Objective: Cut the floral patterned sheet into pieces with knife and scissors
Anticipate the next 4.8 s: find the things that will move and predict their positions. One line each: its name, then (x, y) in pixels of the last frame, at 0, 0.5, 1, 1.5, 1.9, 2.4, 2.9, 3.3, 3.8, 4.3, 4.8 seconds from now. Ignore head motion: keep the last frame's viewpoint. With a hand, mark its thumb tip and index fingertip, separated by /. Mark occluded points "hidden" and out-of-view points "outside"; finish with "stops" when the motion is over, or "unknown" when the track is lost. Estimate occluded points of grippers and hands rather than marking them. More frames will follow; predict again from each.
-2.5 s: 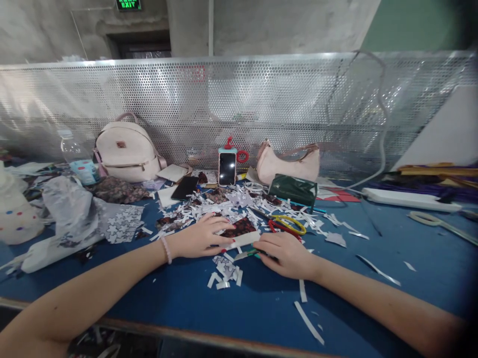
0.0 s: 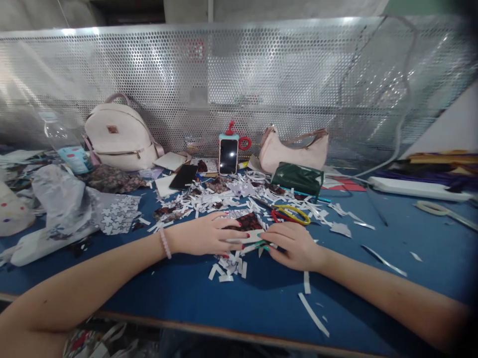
white card with dark floral patch: (249, 227) (248, 227) (240, 227) (241, 225) (241, 222) (228, 183) (234, 191) (231, 206) (236, 218) stops
green craft knife: (254, 247) (273, 238) (272, 237) (260, 233) (256, 234) (254, 233) (265, 225) (264, 225) (262, 232) (259, 238) (256, 242)
left hand: (229, 255)/(242, 249) (226, 245)/(241, 246) (222, 247)/(234, 212) (225, 244)/(234, 216) (227, 242)/(234, 216) (218, 211)/(213, 192) (221, 217)/(218, 195) (225, 231)/(221, 202) (225, 238)/(223, 206) (221, 226)/(223, 211) (220, 228)/(223, 211)
right hand: (268, 243)/(260, 239) (262, 243)/(258, 222) (268, 238)/(259, 224) (263, 232)/(258, 224) (261, 235)/(258, 231) (262, 232)/(259, 232) (269, 224)/(262, 226) (269, 223)/(261, 223) (262, 230)/(263, 235) (263, 234)/(258, 233) (262, 236)/(258, 237)

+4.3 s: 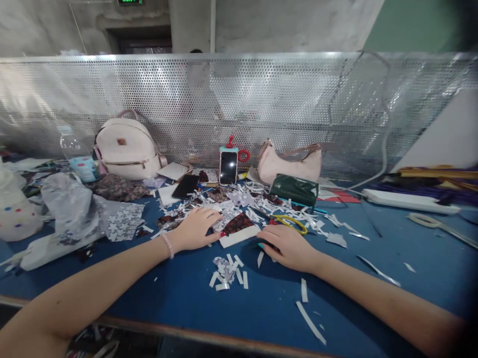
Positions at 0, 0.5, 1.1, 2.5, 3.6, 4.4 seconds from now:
green craft knife: (259, 246) (255, 250) (254, 254) (258, 252) (275, 251) (275, 251)
left hand: (223, 234)/(224, 220) (222, 236)/(225, 219) (222, 236)/(225, 219) (221, 236)/(225, 222) (219, 235)/(225, 223) (197, 202)/(197, 198)
right hand: (263, 243)/(258, 242) (262, 244)/(258, 246) (259, 244)/(259, 246) (261, 241)/(259, 246) (230, 193)/(231, 190) (196, 196)/(194, 201)

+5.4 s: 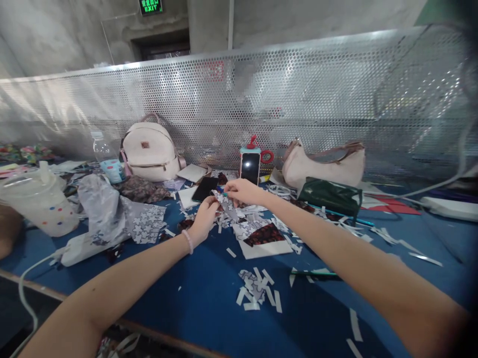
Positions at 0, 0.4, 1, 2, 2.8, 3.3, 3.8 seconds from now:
red and yellow scissors: (319, 242) (319, 242) (319, 242) (319, 242) (318, 236) (313, 221) (293, 228)
left hand: (220, 204)/(222, 200) (224, 207)/(224, 196) (226, 200)/(228, 212) (232, 209)/(229, 216) (233, 209)/(235, 204) (231, 213)/(234, 213) unknown
right hand: (227, 195)/(224, 196) (230, 203)/(224, 201) (233, 193)/(225, 187) (242, 205)/(232, 192) (319, 236)/(317, 229) (300, 218)/(304, 213) (278, 233)/(282, 232)

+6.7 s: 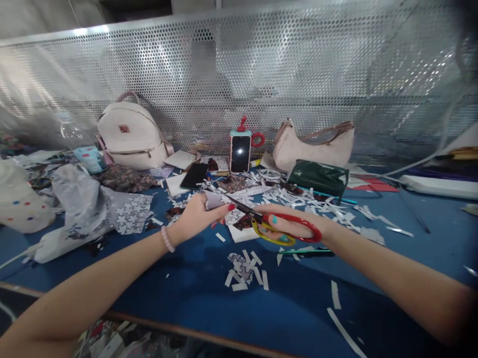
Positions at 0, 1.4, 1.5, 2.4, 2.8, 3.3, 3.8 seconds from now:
red and yellow scissors: hidden (268, 231) (268, 231) (272, 233) (275, 235) (272, 238) (273, 240)
left hand: (232, 205)/(219, 221) (231, 207)/(231, 210) (231, 207)/(231, 211) (233, 209)/(232, 214) (235, 209)/(234, 217) stops

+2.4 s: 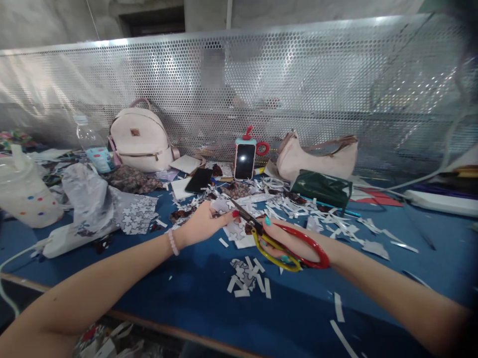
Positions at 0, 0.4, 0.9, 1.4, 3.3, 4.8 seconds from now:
left hand: (239, 214)/(237, 220) (241, 215)/(239, 222) (242, 216)/(237, 225) (244, 218)/(238, 225) (241, 221)/(238, 230) (241, 212)/(238, 212)
right hand: (257, 224)/(270, 247) (257, 226)/(277, 252) (255, 225)/(266, 251) (254, 227)/(268, 252) (263, 217)/(268, 259) (265, 220)/(271, 256)

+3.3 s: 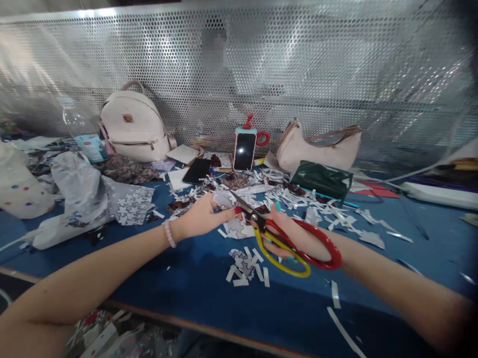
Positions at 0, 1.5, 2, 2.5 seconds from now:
left hand: (241, 212)/(237, 220) (242, 202)/(237, 203) (239, 199)/(234, 204) (235, 194)/(230, 190)

